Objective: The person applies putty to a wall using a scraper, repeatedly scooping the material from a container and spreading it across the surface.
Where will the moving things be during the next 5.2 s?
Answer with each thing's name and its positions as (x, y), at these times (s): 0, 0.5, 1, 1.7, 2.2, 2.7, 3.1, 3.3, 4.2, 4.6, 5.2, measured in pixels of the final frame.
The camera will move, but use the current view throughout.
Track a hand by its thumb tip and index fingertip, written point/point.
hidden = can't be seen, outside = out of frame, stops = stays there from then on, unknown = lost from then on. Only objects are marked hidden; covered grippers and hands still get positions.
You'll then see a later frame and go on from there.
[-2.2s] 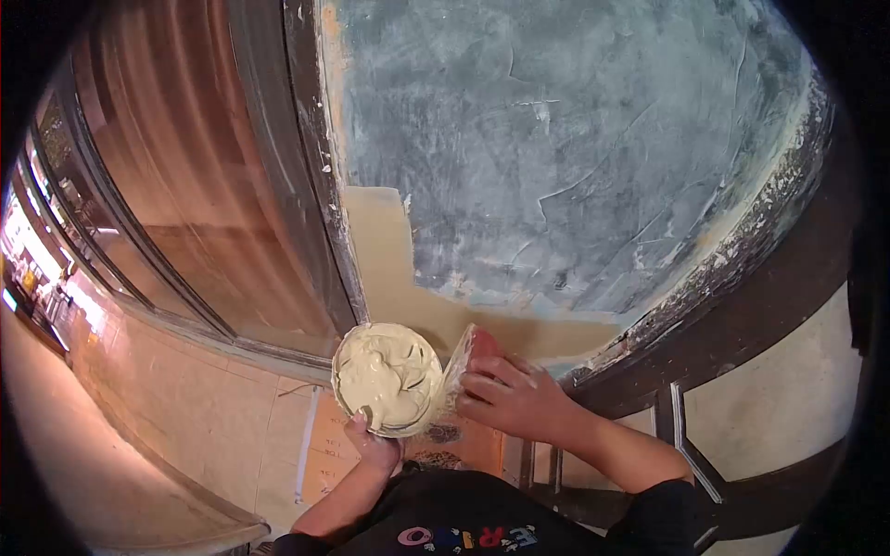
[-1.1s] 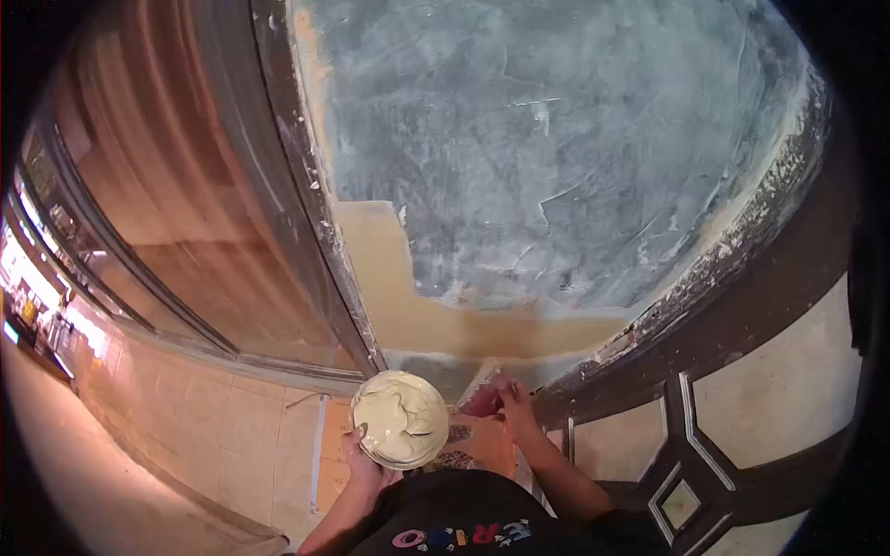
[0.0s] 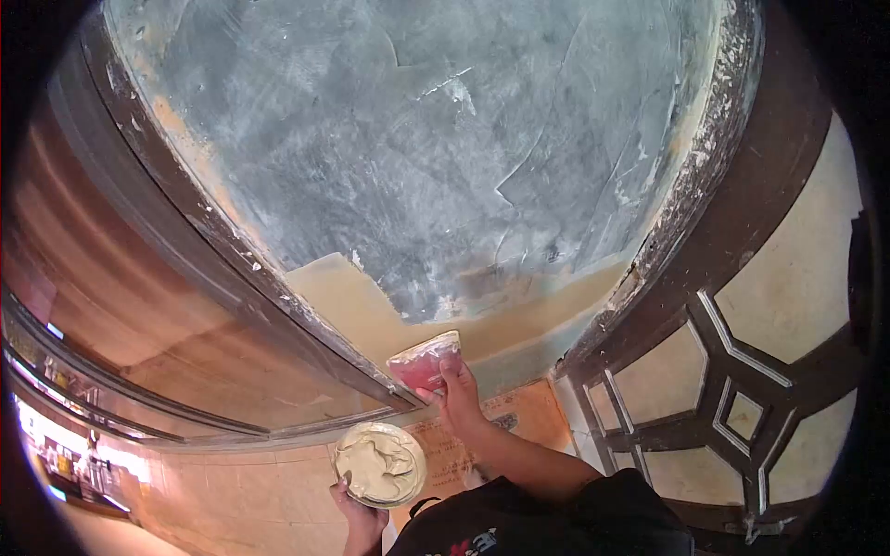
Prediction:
round container of cream putty: (380, 464) (382, 461) (385, 460) (390, 460) (395, 461) (399, 463) (396, 466) (396, 466) (407, 456) (421, 450) (446, 448)
red putty scraper: (424, 364) (451, 361) (457, 352) (475, 356) (482, 352) (456, 346) (439, 352) (444, 357) (478, 354) (480, 359) (503, 342)
left hand: (342, 477)/(360, 451) (343, 472)/(361, 446) (345, 471)/(366, 446) (350, 472)/(369, 446) (356, 472)/(376, 447) (360, 474)/(379, 449) (358, 477)/(376, 451) (358, 477)/(376, 451) (368, 467)/(387, 441) (383, 462)/(400, 437) (409, 462)/(424, 437)
right hand: (445, 362)/(439, 358) (467, 354)/(460, 352) (476, 347)/(470, 344) (492, 346)/(486, 346) (499, 345)/(491, 345) (478, 344)/(473, 343) (458, 349)/(454, 346) (463, 355)/(458, 353) (495, 348)/(488, 346) (497, 352)/(491, 351) (511, 344)/(519, 342)

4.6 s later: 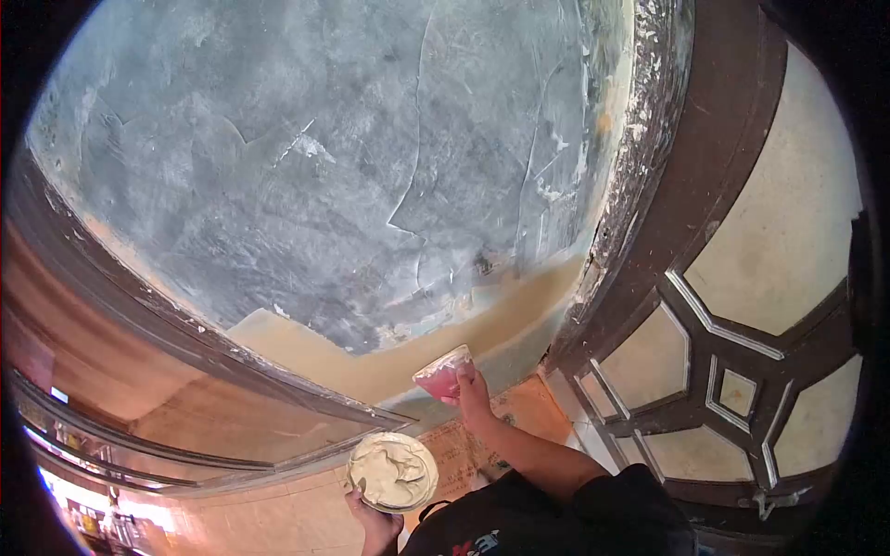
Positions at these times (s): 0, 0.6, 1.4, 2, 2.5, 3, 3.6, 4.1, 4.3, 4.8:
round container of cream putty: (392, 471) (414, 467) (430, 438) (451, 420) (489, 416) (501, 433) (437, 466) (413, 468) stops
red putty scraper: (442, 375) (458, 358) (502, 372) (476, 333) (488, 331) (503, 357) (486, 335) (438, 353) (444, 365) (453, 358)
left hand: (355, 486)/(372, 461) (377, 484)/(394, 459) (391, 462)/(408, 430) (426, 453)/(430, 416) (453, 441)/(465, 406) (464, 445)/(479, 423) (396, 476)/(416, 454) (373, 475)/(394, 455) stops
right hand: (458, 367)/(453, 366) (466, 358)/(476, 355) (499, 377)/(498, 367) (505, 376)/(495, 376) (529, 373)/(526, 375) (517, 351)/(517, 339) (498, 329)/(504, 328) (459, 348)/(455, 348) (460, 358)/(457, 357) (470, 352)/(464, 352)

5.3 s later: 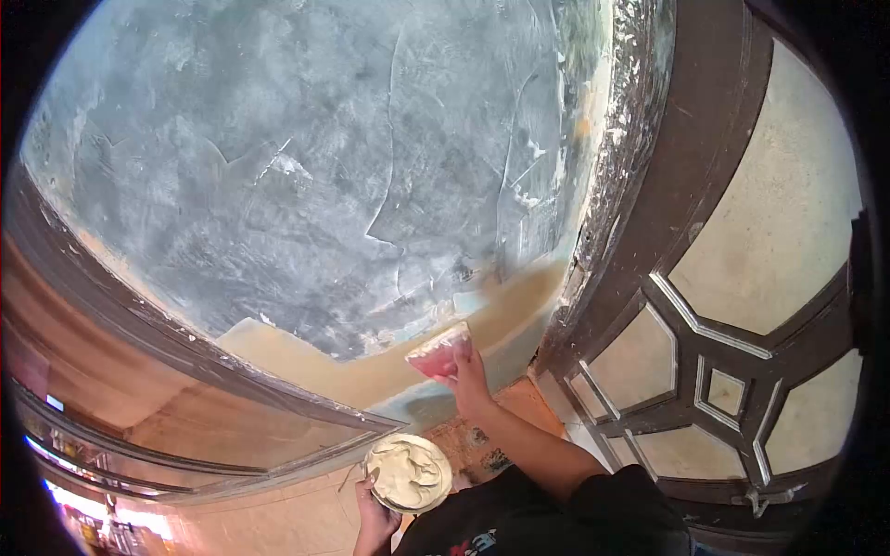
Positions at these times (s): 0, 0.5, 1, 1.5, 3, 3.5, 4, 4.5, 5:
round container of cream putty: (409, 473) (417, 472) (423, 466) (427, 456) (434, 444) (429, 445) (422, 456) (422, 460) (408, 478)
red putty scraper: (438, 353) (436, 346) (447, 342) (460, 342) (535, 307) (450, 370) (535, 325) (458, 360) (488, 402)
left hand: (369, 476)/(389, 457) (377, 478)/(397, 457) (384, 472)/(403, 453) (388, 464)/(406, 441) (397, 453)/(411, 430) (391, 455)/(408, 433) (388, 464)/(403, 442) (385, 472)/(401, 447) (373, 491)/(387, 466)
right hand: (457, 347)/(453, 348) (456, 342)/(453, 342) (467, 334)/(463, 333) (477, 336)/(476, 339) (535, 308)/(545, 307) (462, 368)/(466, 360) (551, 324)/(552, 326) (472, 361)/(474, 354) (499, 402)/(500, 393)

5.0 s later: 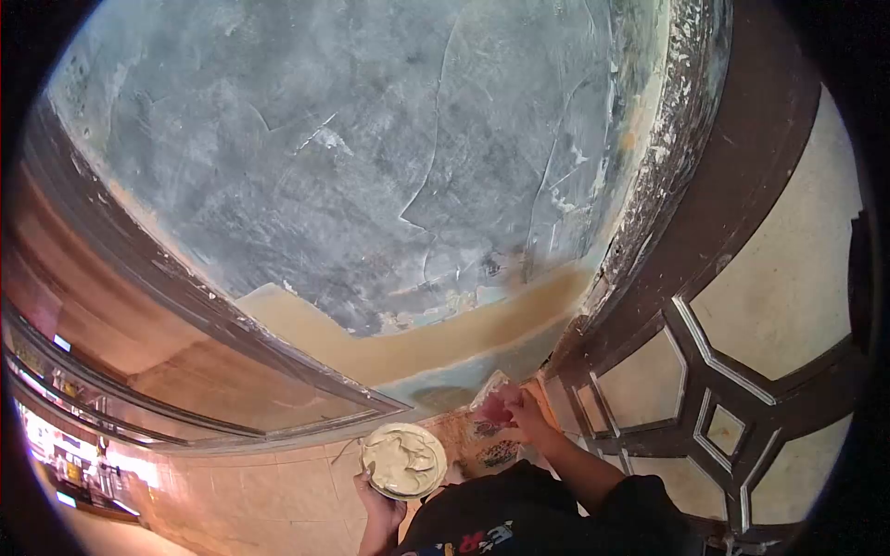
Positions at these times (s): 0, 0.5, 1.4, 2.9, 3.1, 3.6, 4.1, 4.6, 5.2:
round container of cream putty: (403, 461) (440, 422) (489, 419) (424, 436) (424, 432) (431, 427) (438, 427) (447, 426) (460, 418)
red putty scraper: (494, 399) (531, 371) (513, 361) (512, 320) (552, 309) (573, 307) (570, 308) (567, 310) (536, 325)
left hand: (367, 469)/(384, 447) (402, 433)/(422, 410) (476, 434)/(473, 408) (389, 443)/(406, 422) (389, 438)/(407, 418) (397, 429)/(413, 412) (401, 431)/(418, 413) (408, 431)/(426, 413) (423, 419)/(440, 402)
right hand: (505, 401)/(508, 392) (527, 377)/(526, 364) (523, 400)/(520, 394) (532, 320)/(538, 320) (564, 314)/(571, 315) (582, 309)/(586, 312) (577, 311)/(586, 311) (577, 308)/(578, 309) (552, 319)/(543, 326)

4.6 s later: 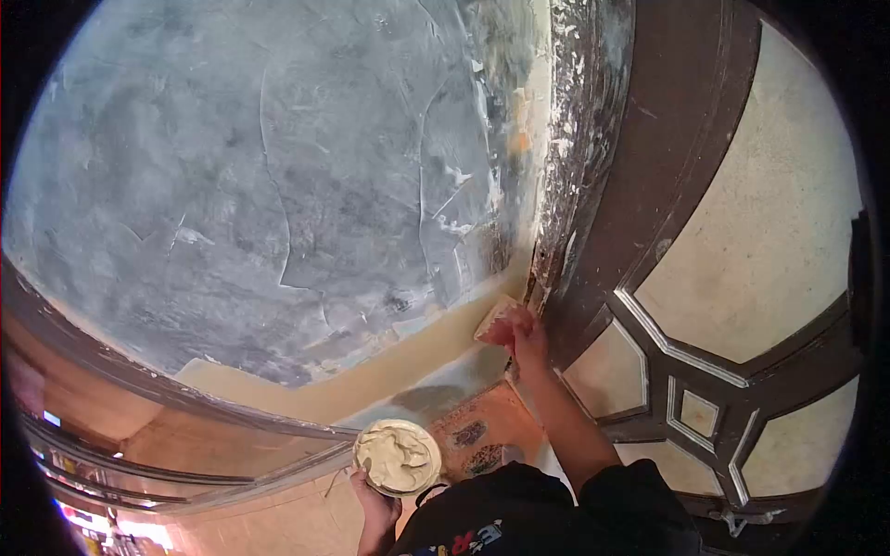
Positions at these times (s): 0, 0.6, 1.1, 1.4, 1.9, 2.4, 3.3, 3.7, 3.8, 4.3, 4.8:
round container of cream putty: (398, 457) (408, 448) (412, 445) (415, 443) (418, 442) (419, 442) (431, 447) (440, 447) (444, 444) (451, 443) (458, 441)
red putty scraper: (502, 322) (474, 342) (470, 343) (477, 336) (481, 332) (484, 316) (487, 306) (496, 311) (495, 310) (498, 318) (487, 307)
left hand: (360, 467)/(376, 447) (370, 456)/(386, 435) (377, 453)/(389, 432) (380, 450)/(393, 429) (380, 448)/(395, 427) (383, 448)/(397, 428) (397, 456)/(409, 436) (407, 454)/(415, 435) (410, 452)/(420, 432) unknown
right hand: (511, 319)/(514, 319) (489, 334)/(481, 341) (485, 338)/(480, 341) (492, 329)/(486, 334) (496, 327)/(490, 333) (503, 310)/(494, 314) (507, 309)/(501, 312) (513, 312)/(508, 312) (511, 310)/(507, 310) (515, 312)/(510, 310) (502, 308)/(495, 306)

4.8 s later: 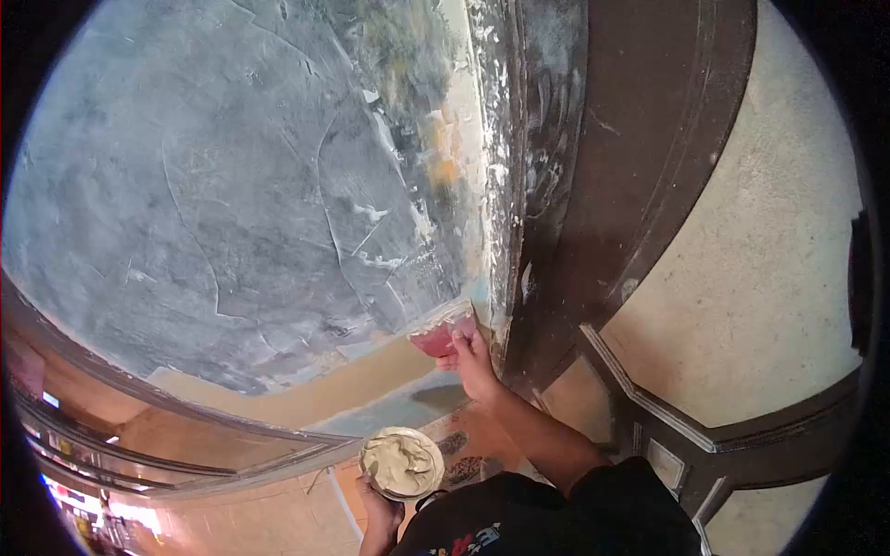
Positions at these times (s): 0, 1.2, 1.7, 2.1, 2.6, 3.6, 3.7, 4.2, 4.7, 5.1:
round container of cream putty: (402, 463) (354, 467) (318, 456) (313, 458) (310, 455) (352, 469) (354, 469) (358, 462) (361, 457) (365, 459)
red putty scraper: (442, 332) (461, 378) (350, 421) (343, 409) (324, 405) (402, 419) (429, 418) (443, 353) (441, 360) (434, 367)
left hand: (365, 471)/(383, 451) (315, 474)/(337, 452) (279, 469)/(304, 443) (275, 469)/(299, 444) (271, 468)/(298, 442) (310, 475)/(336, 454) (313, 474)/(340, 454) (318, 468)/(341, 447) (322, 466)/(343, 445) (324, 464)/(346, 443)
right hand: (457, 335)/(453, 332) (475, 380)/(475, 377) (377, 431)/(370, 417) (371, 444)/(355, 429) (357, 446)/(345, 443) (416, 412)/(417, 406) (440, 412)/(439, 409) (464, 349)/(455, 355) (457, 356)/(452, 361) (450, 358)/(446, 362)

